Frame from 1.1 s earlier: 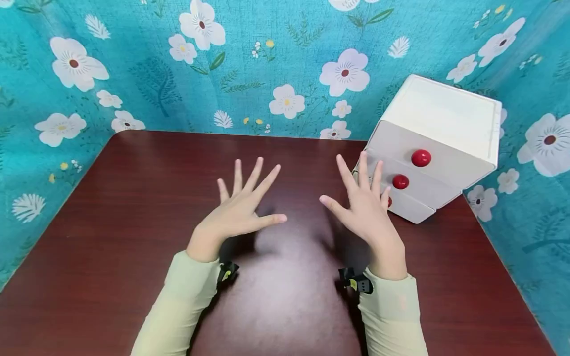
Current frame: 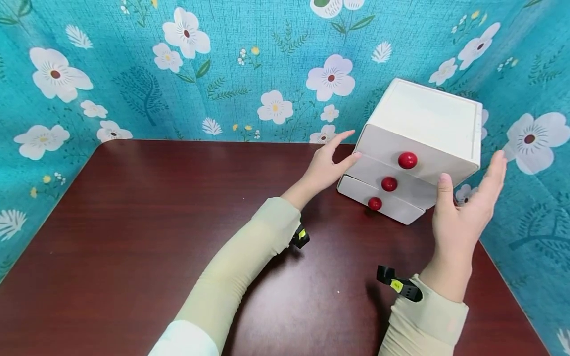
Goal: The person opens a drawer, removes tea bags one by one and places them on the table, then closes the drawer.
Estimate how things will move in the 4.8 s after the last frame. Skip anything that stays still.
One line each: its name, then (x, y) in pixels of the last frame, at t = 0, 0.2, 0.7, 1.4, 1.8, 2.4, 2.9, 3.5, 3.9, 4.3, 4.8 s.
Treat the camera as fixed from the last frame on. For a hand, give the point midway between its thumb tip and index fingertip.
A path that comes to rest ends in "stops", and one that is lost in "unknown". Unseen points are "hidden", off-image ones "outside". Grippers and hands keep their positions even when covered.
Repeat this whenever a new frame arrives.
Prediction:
white three-drawer cabinet: (412, 149) (412, 149) (413, 149) (413, 151) (404, 152) (365, 150) (319, 147) (270, 148) (230, 148) (219, 144) (216, 143)
left hand: (362, 141) (366, 141) (374, 139) (372, 140) (365, 142) (326, 145) (283, 150) (239, 156) (201, 159) (190, 156) (184, 150)
right hand: (477, 162) (474, 169) (452, 172) (445, 180) (440, 182) (403, 173) (359, 170) (316, 172) (282, 166) (269, 159) (266, 151)

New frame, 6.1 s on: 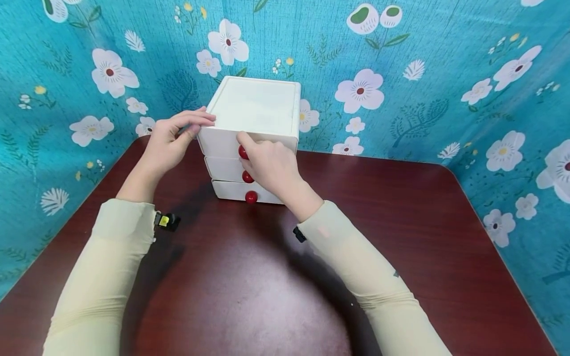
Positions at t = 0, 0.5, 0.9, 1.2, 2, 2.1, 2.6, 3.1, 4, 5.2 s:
white drawer with red knob: (247, 146) (251, 145) (249, 151) (247, 155) (243, 173) (242, 176) (240, 183) (238, 186) stops
black tea bag: hidden hidden hidden (256, 146) (256, 146) (256, 146) (256, 146) (256, 146) (256, 146) (252, 161)
right hand: (247, 150) (249, 149) (249, 156) (247, 163) (242, 194) (240, 198) (239, 212) (235, 221) (242, 192) (242, 151)

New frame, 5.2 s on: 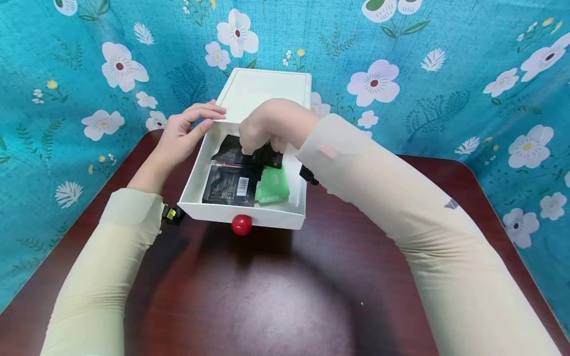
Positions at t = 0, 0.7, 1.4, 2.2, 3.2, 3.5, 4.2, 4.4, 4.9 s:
black tea bag: (262, 157) (261, 174) (258, 193) (260, 193) (276, 140) (311, 119) (343, 120) (340, 130) (330, 146)
right hand: (251, 146) (256, 154) (251, 177) (260, 178) (294, 122) (330, 106) (359, 118) (357, 129) (349, 144)

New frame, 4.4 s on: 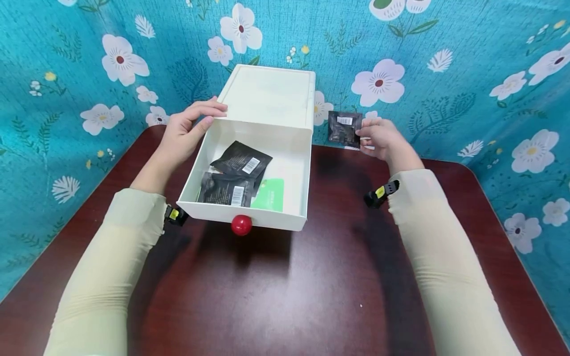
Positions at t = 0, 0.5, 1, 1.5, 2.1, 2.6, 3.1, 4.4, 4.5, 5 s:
black tea bag: (345, 130) (333, 146) (333, 154) (331, 159) stops
right hand: (360, 130) (351, 145) (352, 150) (352, 154) (357, 122) (327, 72) (258, 70) (223, 170) (224, 170) (221, 175)

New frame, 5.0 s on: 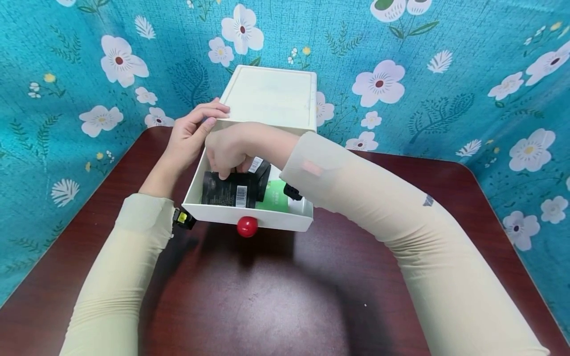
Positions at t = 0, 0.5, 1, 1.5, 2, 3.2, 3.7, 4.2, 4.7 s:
black tea bag: (230, 190) (229, 189) (236, 183) (252, 151) (311, 106) (361, 151) (360, 162) (358, 165) (361, 167)
right hand: (224, 177) (225, 175) (235, 160) (256, 127) (321, 88) (378, 142) (380, 156) (377, 157) (389, 160)

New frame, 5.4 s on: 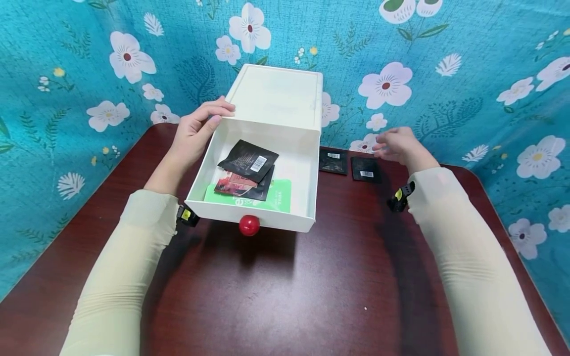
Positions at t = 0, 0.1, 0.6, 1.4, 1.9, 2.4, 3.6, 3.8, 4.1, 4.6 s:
black tea bag: (248, 161) (248, 161) (248, 161) (248, 161) (249, 163) (248, 167) (240, 186) (241, 185) (238, 181) (241, 168)
right hand: (382, 136) (377, 126) (332, 85) (240, 145) (239, 159) (247, 173) (231, 177) (225, 171) (230, 165) (235, 141)

